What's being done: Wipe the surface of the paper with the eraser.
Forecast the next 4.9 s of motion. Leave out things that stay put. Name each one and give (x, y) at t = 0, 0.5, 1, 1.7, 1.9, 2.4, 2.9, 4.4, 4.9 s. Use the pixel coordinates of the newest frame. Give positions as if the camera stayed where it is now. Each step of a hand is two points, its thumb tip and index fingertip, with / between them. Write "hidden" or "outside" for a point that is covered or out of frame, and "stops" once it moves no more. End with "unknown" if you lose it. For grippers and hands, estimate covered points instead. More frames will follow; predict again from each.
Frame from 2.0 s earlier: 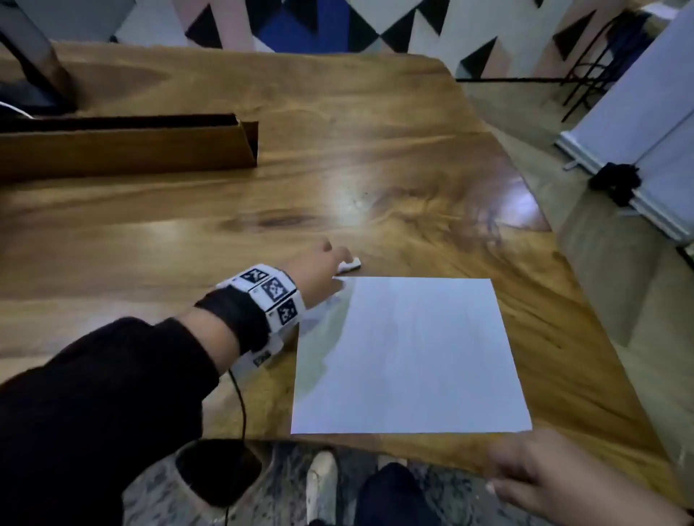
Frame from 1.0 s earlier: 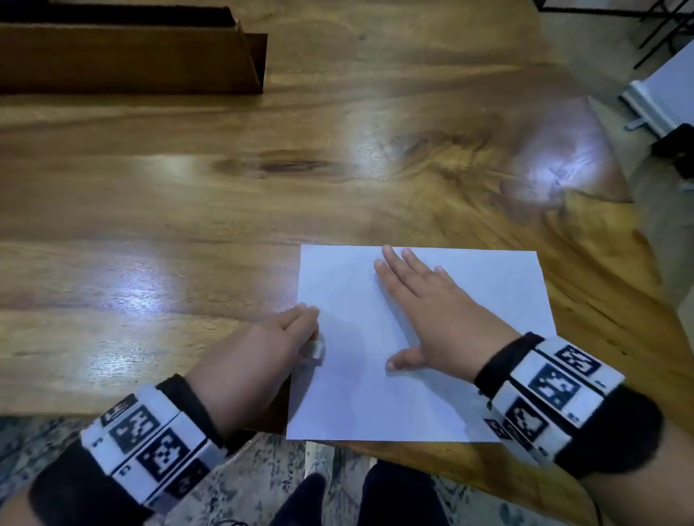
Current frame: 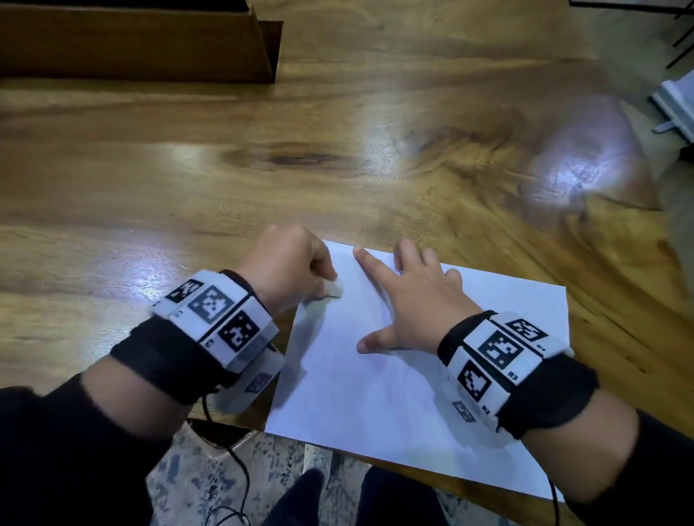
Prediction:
small white eraser: (332, 289) (333, 256) (320, 292) (324, 258) (328, 265) (319, 316) (334, 265) (344, 279) (349, 260)
left hand: (339, 284)/(338, 273) (333, 259)/(335, 245) (318, 290)/(322, 282) (321, 258)/(331, 243) (326, 268)/(330, 257) (324, 315)/(324, 311) (334, 267)/(335, 256) (343, 279)/(348, 269) (348, 265)/(352, 255)
right hand: (354, 350)/(354, 248) (354, 349)/(356, 246) (353, 349)/(354, 247) (354, 348)/(348, 248) (355, 348)/(349, 249) (354, 349)/(348, 248) (353, 349)/(347, 248) (378, 329)/(360, 246) (378, 330)/(361, 249)

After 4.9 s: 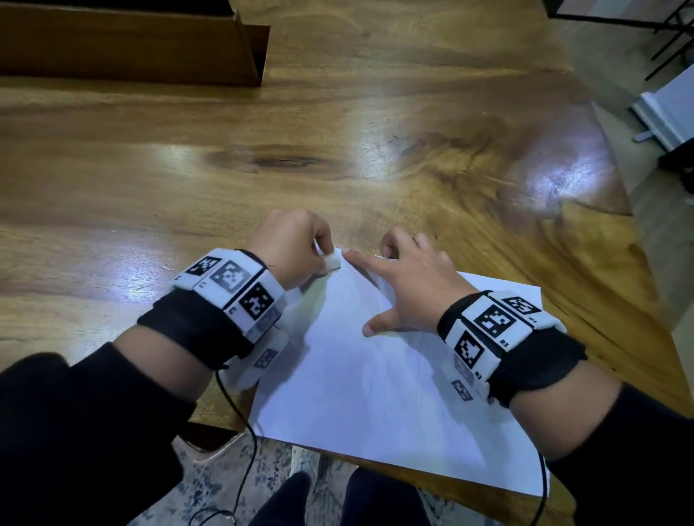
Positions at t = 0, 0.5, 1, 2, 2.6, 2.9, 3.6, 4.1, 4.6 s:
small white eraser: (331, 261) (320, 309) (338, 256) (340, 283) (340, 282) (337, 288) (322, 295) (299, 336) (299, 331)
left hand: (330, 266)/(333, 257) (330, 304)/(325, 301) (335, 263)/(339, 251) (336, 284)/(342, 276) (339, 284)/(344, 273) (334, 291)/(341, 282) (320, 299)/(325, 288) (296, 324)/(301, 327) (291, 315)/(304, 319)
right hand: (359, 331)/(343, 250) (356, 330)/(340, 248) (355, 327)/(359, 247) (352, 331)/(351, 250) (351, 332)/(351, 251) (351, 332)/(352, 249) (346, 341)/(353, 251) (341, 358)/(331, 269) (341, 358)/(332, 267)

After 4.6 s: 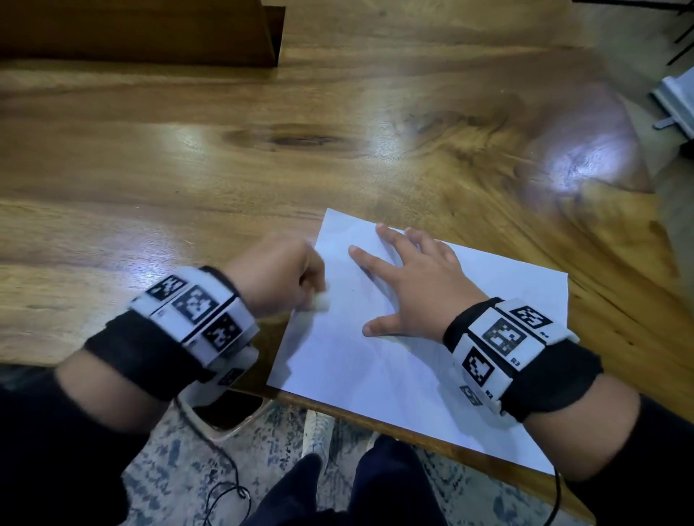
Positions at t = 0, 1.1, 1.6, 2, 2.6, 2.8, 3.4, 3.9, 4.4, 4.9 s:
small white eraser: (319, 302) (311, 337) (334, 276) (342, 269) (326, 332) (334, 294) (326, 302) (339, 324) (331, 365) (323, 313)
left hand: (311, 286)/(323, 290) (315, 335)/(311, 336) (328, 271)/(336, 269) (339, 266)/(345, 259) (332, 324)/(329, 320) (341, 292)/(333, 291) (334, 304)/(324, 304) (345, 326)/(337, 330) (340, 359)/(331, 359) (329, 312)/(317, 311)

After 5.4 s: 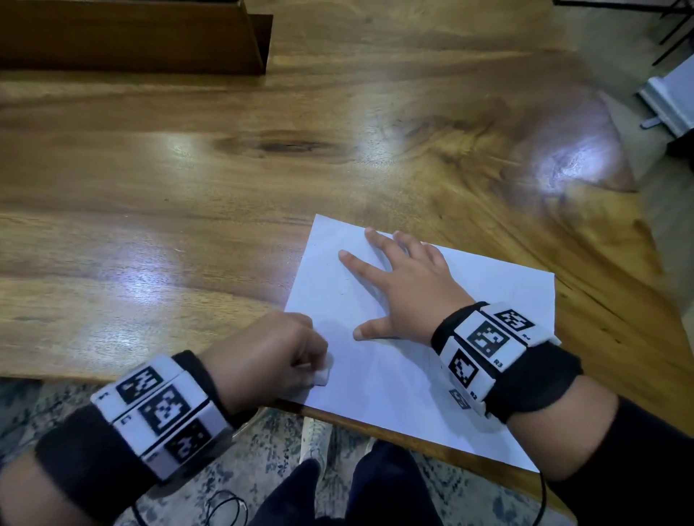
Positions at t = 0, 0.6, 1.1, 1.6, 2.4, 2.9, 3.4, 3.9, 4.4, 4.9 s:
small white eraser: (321, 374) (329, 346) (367, 256) (367, 263) (362, 294) (338, 342) (356, 329) (361, 299) (357, 327) (329, 378)
left hand: (329, 374)/(319, 377) (332, 336)/(332, 335) (358, 253)/(370, 249) (366, 264)/(369, 257) (353, 295)/(361, 294) (335, 338)/(341, 338) (348, 314)/(362, 318) (360, 293)/(366, 290) (361, 325)/(355, 326) (333, 380)/(329, 379)
right hand: (350, 331)/(340, 246) (384, 321)/(383, 228) (376, 326)/(377, 233) (374, 336)/(381, 232) (373, 335)/(382, 232) (374, 336)/(382, 232) (374, 336)/(382, 232) (373, 350)/(382, 234) stops

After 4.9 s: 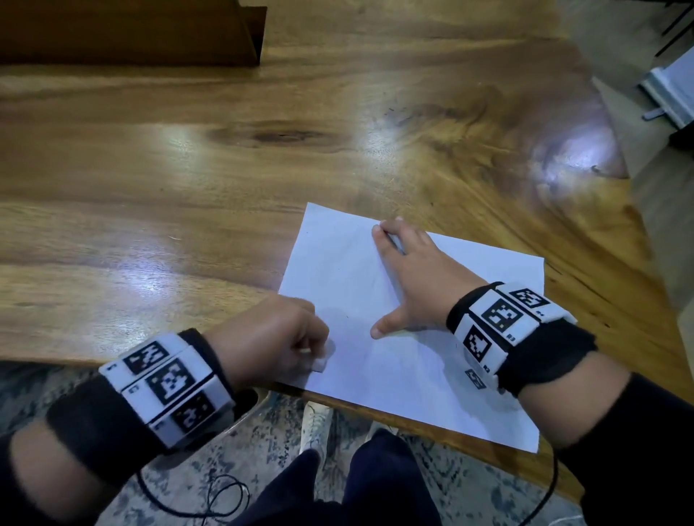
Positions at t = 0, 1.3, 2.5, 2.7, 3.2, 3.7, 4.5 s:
small white eraser: (320, 360) (349, 324) (345, 325) (344, 326) (381, 230) (368, 269) (348, 306)
white sheet of paper: (410, 318) (410, 317) (409, 318) (408, 319) (392, 323) stops
left hand: (324, 362)/(319, 361) (351, 324)/(356, 317) (349, 323)/(350, 316) (344, 325)/(347, 320) (378, 231)/(383, 219) (365, 273)/(367, 267) (353, 307)/(350, 302)
right hand: (364, 333)/(374, 220) (364, 333)/(374, 220) (375, 323)/(385, 216) (403, 321)/(410, 223) (381, 329)/(391, 228) stops

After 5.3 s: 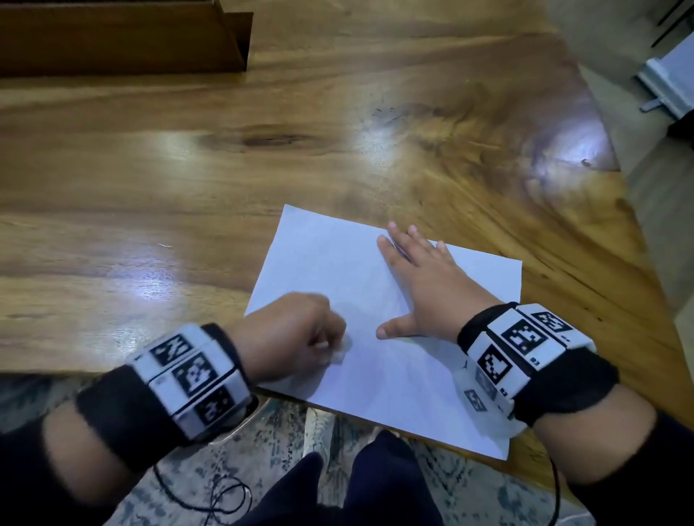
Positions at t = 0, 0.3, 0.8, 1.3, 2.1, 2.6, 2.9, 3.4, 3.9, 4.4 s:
small white eraser: (337, 351) (350, 318) (325, 371) (350, 334) (329, 364) (384, 245) (383, 250) (384, 260) (349, 287) (361, 258)
left hand: (341, 357)/(333, 355) (352, 312)/(349, 313) (331, 372)/(324, 370) (359, 331)/(353, 329) (326, 354)/(333, 361) (379, 247)/(382, 238) (381, 251)/(387, 245) (385, 257)/(388, 251) (356, 287)/(359, 278) (359, 256)/(365, 243)
right hand: (370, 333)/(378, 232) (371, 332)/(379, 232) (370, 332)/(378, 230) (370, 332)/(378, 231) (373, 332)/(381, 230) (390, 326)/(392, 227) (392, 326)/(391, 227) (391, 326)/(390, 227) (391, 325)/(391, 230) (388, 317)/(394, 225)

